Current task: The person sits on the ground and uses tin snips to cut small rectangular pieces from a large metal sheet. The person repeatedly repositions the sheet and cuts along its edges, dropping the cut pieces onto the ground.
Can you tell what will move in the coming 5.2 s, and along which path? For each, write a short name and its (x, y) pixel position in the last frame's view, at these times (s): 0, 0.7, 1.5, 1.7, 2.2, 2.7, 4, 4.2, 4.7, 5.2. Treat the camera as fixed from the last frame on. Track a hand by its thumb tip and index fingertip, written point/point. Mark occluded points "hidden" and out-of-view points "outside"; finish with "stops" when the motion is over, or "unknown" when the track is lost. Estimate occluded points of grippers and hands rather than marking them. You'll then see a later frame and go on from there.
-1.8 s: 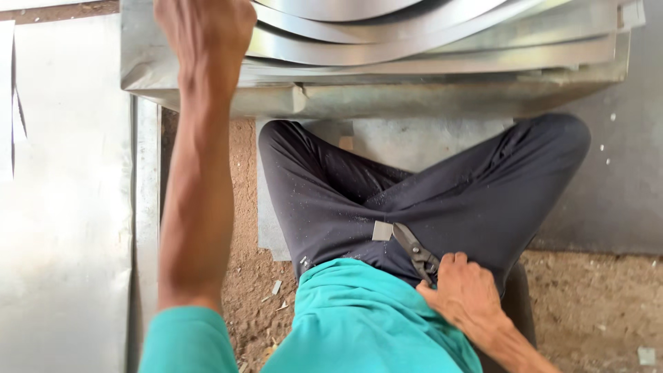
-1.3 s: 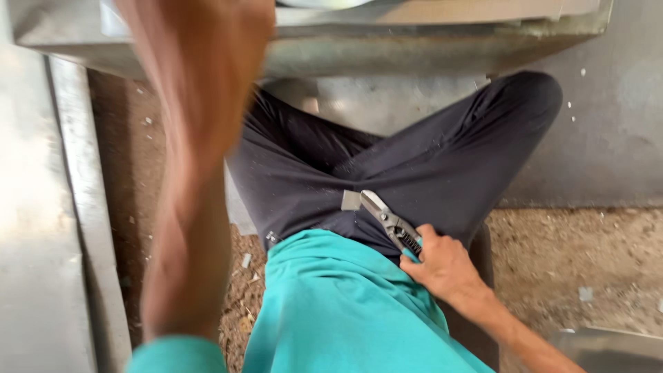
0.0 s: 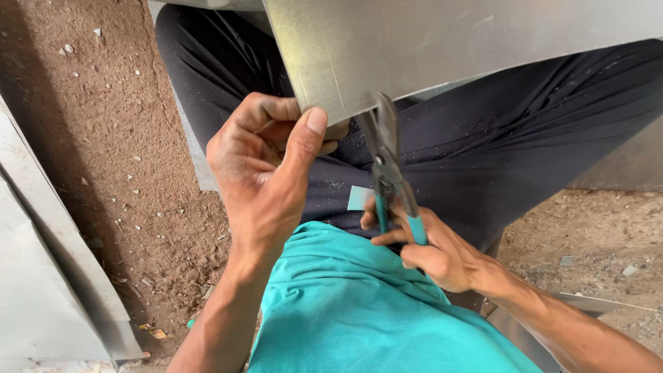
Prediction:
tin snips with teal handles: (392, 178) (377, 172) (394, 196) (489, 208) (522, 262) (513, 244) (430, 249) (430, 249) (430, 249) (416, 212)
large curved metal sheet: (445, 44) (420, 33) (333, 20) (352, 22) (534, 53) (529, 60) (565, 30) (652, 2) outside hidden
small rectangular metal piece: hidden hidden hidden hidden hidden (629, 206) (654, 249) (633, 263) hidden hidden
left hand: (316, 116)/(312, 115) (314, 120)/(304, 120) (250, 63)/(276, 123) (385, 104)/(391, 140) (576, 200)/(574, 188) (568, 205)/(563, 199) (574, 187)/(548, 155) (542, 180)/(534, 147) (400, 143)/(388, 125) (350, 19)/(395, 2)
right hand: (411, 258)/(365, 204) (405, 246)/(382, 222) (446, 265)/(418, 247) (478, 280)/(445, 249) (485, 304)/(481, 257) (488, 295)/(487, 254) (461, 268)/(500, 244) (611, 260)/(657, 246) (601, 293)/(614, 282) (435, 272)/(456, 225)

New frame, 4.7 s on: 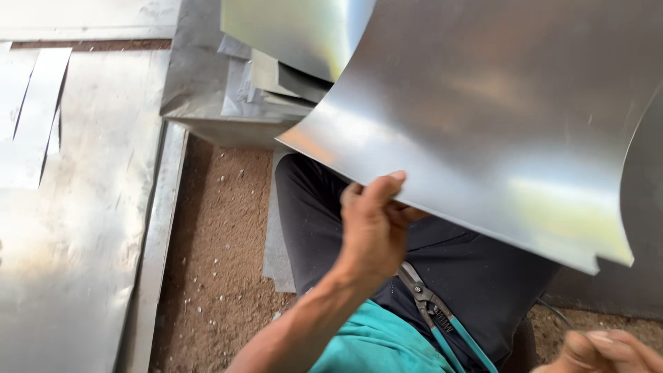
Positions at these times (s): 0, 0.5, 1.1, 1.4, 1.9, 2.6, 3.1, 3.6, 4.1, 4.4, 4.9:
tin snips with teal handles: (437, 316) (443, 318) (459, 324) (502, 272) (476, 256) (472, 251) (475, 248) (558, 301) (539, 239) (544, 222) (550, 221)
large curved metal sheet: (487, 109) (446, 76) (461, 113) (465, 128) (474, 138) (464, 151) (467, 149) (354, 127) (383, 141) (381, 158) (382, 167)
left hand: (396, 181)/(393, 182) (375, 138)/(391, 140) (380, 187)/(395, 169) (399, 192)/(407, 187) (411, 197)/(416, 196) (407, 197)/(413, 196) (400, 168)/(403, 182) (447, 160)/(459, 175) (506, 161)/(511, 161) (519, 162)/(526, 168) (518, 162)/(523, 164)
right hand: (581, 330)/(588, 320) outside/(481, 329) outside/(479, 346) (519, 331)/(511, 320) (486, 323)/(472, 285) (480, 310)/(467, 292) (488, 307)/(479, 303) (546, 351)/(523, 314) (509, 294)/(514, 257) (515, 280)/(520, 249) (517, 278)/(525, 252)

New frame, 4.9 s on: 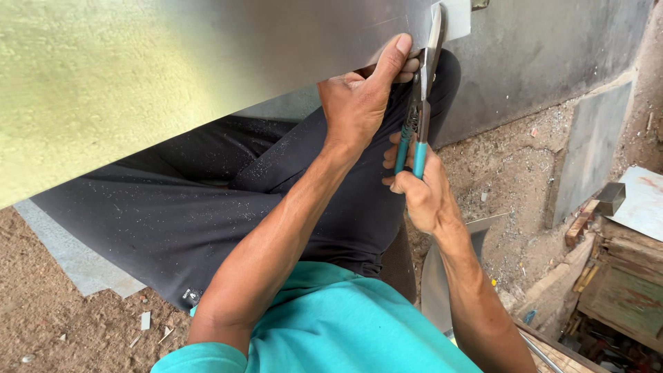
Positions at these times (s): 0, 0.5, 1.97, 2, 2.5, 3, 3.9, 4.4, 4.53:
tin snips with teal handles: (421, 104) (422, 106) (357, 192) (360, 195) (268, 199) (254, 201) (251, 200) (253, 204) (299, 208)
large curved metal sheet: (197, 62) (198, 65) outside outside (280, 29) (282, 69) (272, 87) (227, 93) (120, 102)
right hand: (400, 177)/(395, 140) (406, 176)/(399, 168) (359, 217)/(356, 209) (359, 217)/(355, 210) (306, 250)/(263, 232) (302, 260)/(251, 231) (293, 251)/(277, 244) (298, 249)/(292, 242) (347, 245)/(316, 239)

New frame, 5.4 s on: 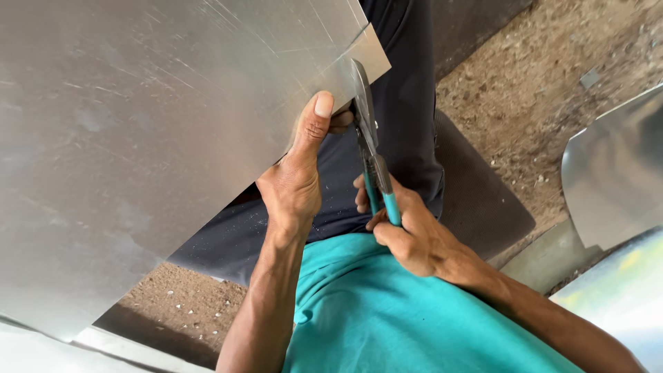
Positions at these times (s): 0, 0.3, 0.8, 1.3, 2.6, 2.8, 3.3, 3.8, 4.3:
tin snips with teal handles: (372, 153) (370, 152) (365, 151) (393, 202) (344, 228) (344, 228) (353, 197) (358, 189) (427, 167)
large curved metal sheet: (145, 124) (147, 124) (148, 115) (82, 107) (77, 120) (77, 120) (77, 120) (124, 81) outside
small rectangular metal piece: (371, 56) (367, 63) (362, 65) (388, 57) (347, 78) (299, 108) (218, 158) stops
left hand: (325, 105)/(324, 94) (324, 108)/(320, 97) (318, 113)/(313, 96) (278, 121)/(331, 53) unknown
right hand: (379, 231)/(355, 184) (380, 230)/(358, 187) (377, 216)/(372, 208) (404, 227)/(407, 190) (357, 105)/(349, 131) (305, 146)/(299, 161) (400, 216)/(402, 174) (430, 208)/(410, 167) (445, 182)/(425, 169)

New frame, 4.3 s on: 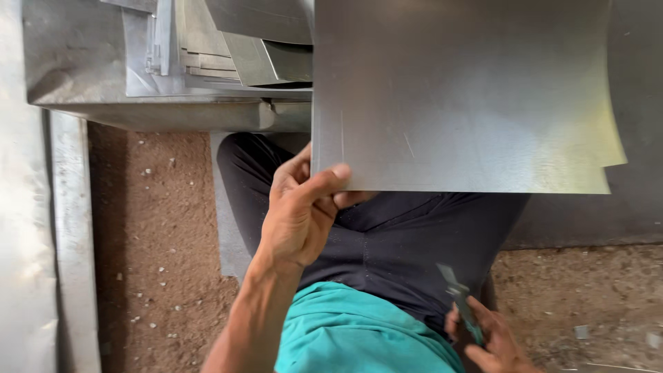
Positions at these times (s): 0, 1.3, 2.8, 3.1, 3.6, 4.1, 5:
tin snips with teal handles: (464, 311) (401, 246) (480, 274) (509, 298) (512, 303) (524, 297) (430, 314)
large curved metal sheet: (461, 93) (430, 144) (373, 142) (426, 151) (422, 158) (412, 169) (371, 135)
small rectangular metal piece: hidden hidden hidden hidden (577, 237) (583, 241) (538, 244)
left hand: (336, 171)/(342, 137) (357, 204)/(360, 197) (391, 184)/(396, 221) (511, 231)/(516, 228) (517, 239)/(522, 236) (517, 245)/(521, 239) (522, 240)/(512, 228)
right hand: (467, 337)/(455, 315) (415, 316)/(392, 272) (476, 332)/(448, 289) (482, 345)/(478, 296) (478, 357)/(480, 306) (492, 346)/(485, 316) (438, 335)/(449, 313)

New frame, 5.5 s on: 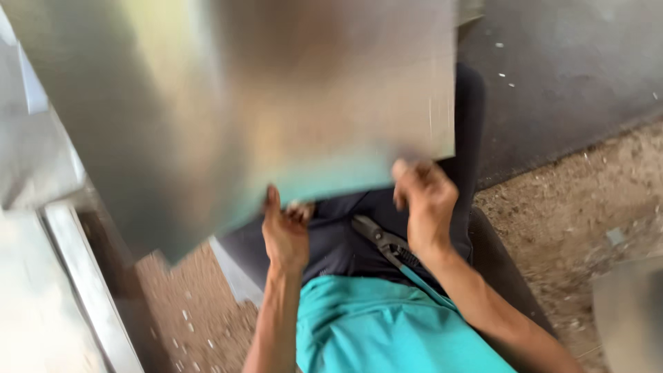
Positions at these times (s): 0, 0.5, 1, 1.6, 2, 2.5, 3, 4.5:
tin snips with teal handles: (400, 256) (400, 256) (400, 256) (372, 237) (392, 247) (397, 187) (345, 231) (418, 215)
large curved metal sheet: (259, 98) (575, 132) outside (596, 260) stops
large curved metal sheet: hidden hidden hidden (177, 9) (239, 45) (307, 84) (313, 126) (229, 158)
left hand: (274, 190)/(286, 184) (426, 217)/(426, 203) (597, 338)/(609, 324) outside unknown
right hand: (397, 179)/(397, 179) (539, 238)/(537, 231) outside (369, 255)/(389, 223) (396, 267)/(421, 246) (406, 237)/(388, 223) (373, 267)/(337, 254) (429, 259)/(406, 245)

